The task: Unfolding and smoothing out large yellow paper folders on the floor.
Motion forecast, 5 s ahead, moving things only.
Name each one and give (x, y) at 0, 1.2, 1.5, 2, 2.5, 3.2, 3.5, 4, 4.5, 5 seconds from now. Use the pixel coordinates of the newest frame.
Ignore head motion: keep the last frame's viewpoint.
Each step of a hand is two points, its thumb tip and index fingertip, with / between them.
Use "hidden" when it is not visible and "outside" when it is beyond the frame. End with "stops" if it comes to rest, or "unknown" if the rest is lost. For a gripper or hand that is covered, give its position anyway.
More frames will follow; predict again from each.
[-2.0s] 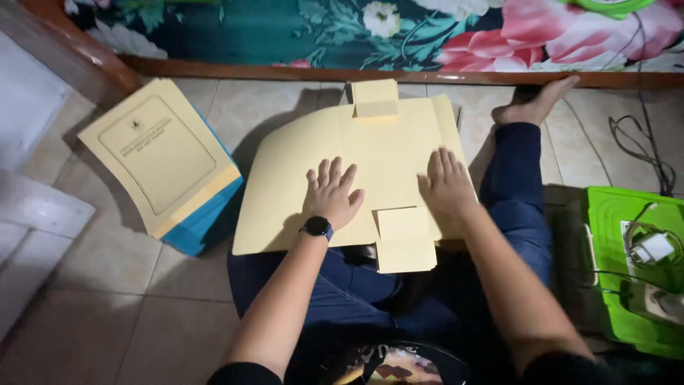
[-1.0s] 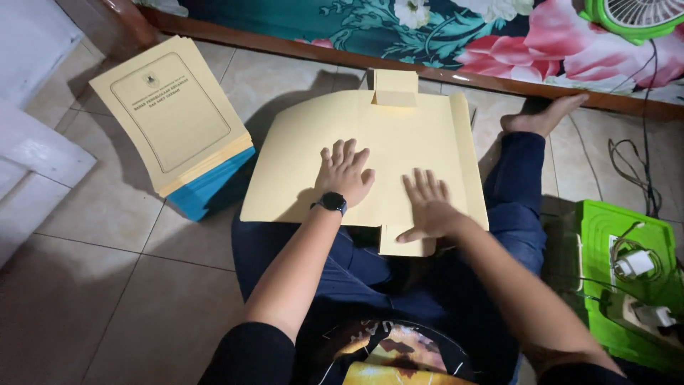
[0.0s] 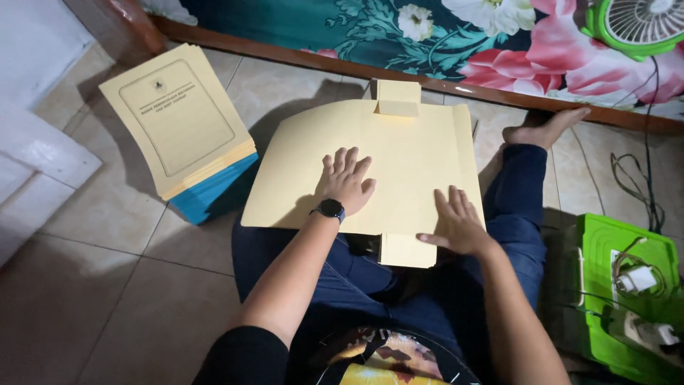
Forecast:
yellow paper folder: (366, 169) (370, 173) (365, 174) (367, 171) (374, 170) (380, 167) stops
left hand: (371, 178)/(366, 159) (372, 176)/(365, 158) (372, 178)/(364, 160) (364, 178)/(352, 154) (366, 178)/(358, 153) (252, 129)/(235, 118) (236, 145)/(216, 133) (235, 148)/(215, 131) (227, 150)/(201, 123) (224, 140)/(206, 131)
right hand: (417, 241)/(439, 191) (370, 119)/(382, 96) (428, 142)/(449, 125) (415, 226)/(443, 189) (378, 245)/(382, 179) (406, 189)/(419, 163) stops

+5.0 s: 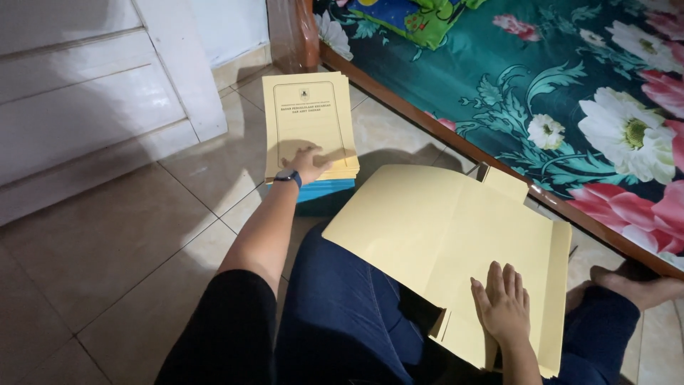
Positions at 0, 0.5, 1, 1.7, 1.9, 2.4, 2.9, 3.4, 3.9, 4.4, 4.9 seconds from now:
yellow paper folder: (309, 123) (332, 142) (470, 193) (448, 231) (428, 239) (448, 253) (461, 255) (457, 253) stops
left hand: (332, 165)/(320, 151) (328, 162)/(335, 150) (410, 235)/(418, 226) (356, 215)/(349, 205) (336, 226)/(318, 218) (393, 263)/(382, 255) (419, 287)/(417, 341) (427, 324)/(441, 286) (432, 315)/(438, 282) (432, 311)/(439, 280) (429, 311)/(433, 285)
right hand: (475, 282)/(497, 264) (475, 285)/(498, 266) (483, 297)/(505, 281) (491, 307)/(517, 300) (471, 328)/(506, 295) (536, 349)/(542, 334) (556, 335)/(572, 322) (556, 336)/(569, 316) (553, 334)/(563, 309) (557, 334)/(564, 326) (546, 338)/(563, 317)

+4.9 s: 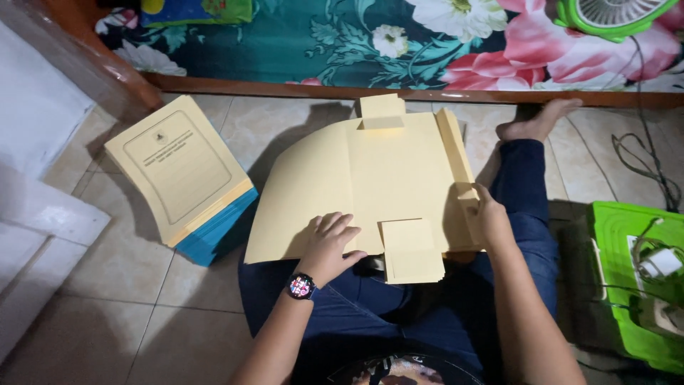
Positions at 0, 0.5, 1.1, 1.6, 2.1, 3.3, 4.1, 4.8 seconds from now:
left hand: (367, 254)/(361, 230) (364, 206)/(356, 185) (359, 204)/(353, 187) (361, 200)/(356, 184) (374, 206)/(361, 180) (378, 206)/(361, 181) (374, 208)/(362, 184) (302, 190)/(302, 183)
right hand: (470, 213)/(474, 188) (460, 214)/(459, 192) (416, 138)/(433, 118) (404, 262)/(414, 194) (416, 238)/(436, 184) (405, 141)/(427, 121) (380, 276)/(383, 210) (401, 236)/(399, 199)

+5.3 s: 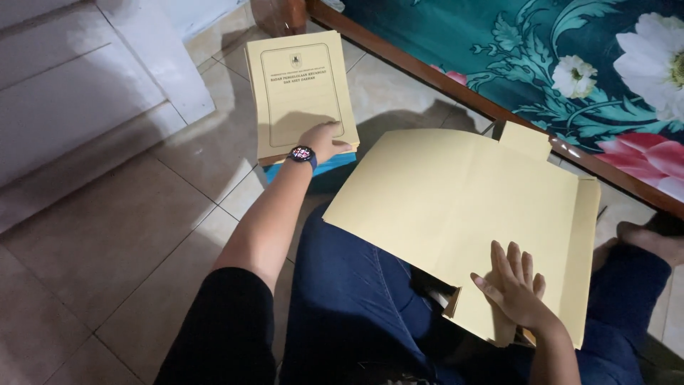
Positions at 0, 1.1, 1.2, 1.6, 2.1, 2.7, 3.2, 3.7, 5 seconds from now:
yellow paper folder: (301, 93) (301, 93) (301, 93) (302, 91) (351, 128) (473, 229) (488, 220) (487, 220) (468, 216)
left hand: (347, 147)/(338, 135) (353, 141)/(343, 122) (350, 141)/(344, 122) (345, 132)/(345, 127) (387, 140)/(388, 138) (487, 295)/(489, 295) (526, 317)/(519, 268) (508, 304)/(502, 267) (463, 230)/(469, 213)
right hand: (480, 278)/(494, 245) (480, 277)/(494, 244) (479, 276)/(494, 244) (478, 276)/(494, 244) (476, 276)/(498, 242) (526, 278)/(508, 257) (520, 274)/(493, 262) (526, 271)/(503, 256) (559, 299)/(559, 286)

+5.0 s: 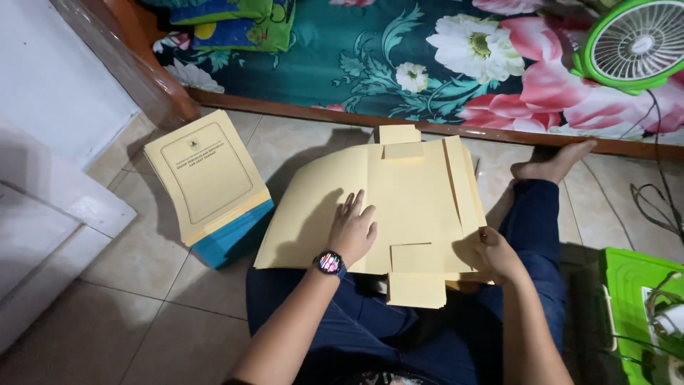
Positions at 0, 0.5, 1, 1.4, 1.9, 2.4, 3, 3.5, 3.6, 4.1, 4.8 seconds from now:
right hand: (476, 246)/(474, 235) (469, 247)/(472, 224) (472, 253)/(483, 219) (463, 242)/(459, 226) (441, 233)/(457, 214) (433, 163)/(446, 148) (428, 255)/(441, 215) (404, 293)/(407, 227) (422, 287)/(431, 222) (384, 191)/(390, 165) (381, 161)/(397, 143)

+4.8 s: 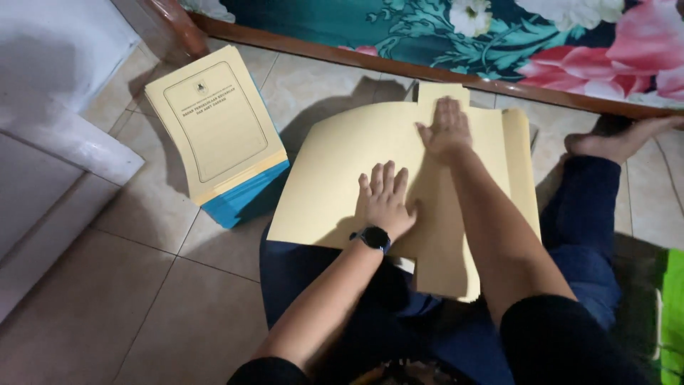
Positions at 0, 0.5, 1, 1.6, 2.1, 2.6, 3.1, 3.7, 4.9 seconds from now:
yellow paper folder: (216, 122) (216, 122) (216, 122) (216, 122) (216, 122) (216, 122) (216, 122) (216, 122) (233, 127)
left hand: (411, 203)/(403, 172) (412, 198)/(401, 170) (412, 200)/(399, 174) (412, 196)/(399, 171) (413, 199)/(399, 172) (410, 197)/(397, 170) (390, 183)/(384, 161) (281, 150)/(263, 144) (272, 128)/(273, 114)
right hand: (420, 122)/(441, 101) (477, 223)/(506, 197) (471, 150)/(493, 130) (461, 247)/(500, 212) (453, 211)/(476, 165) (432, 117)/(461, 96) (430, 242)/(467, 215) (444, 253)/(484, 214) (446, 253)/(470, 214)

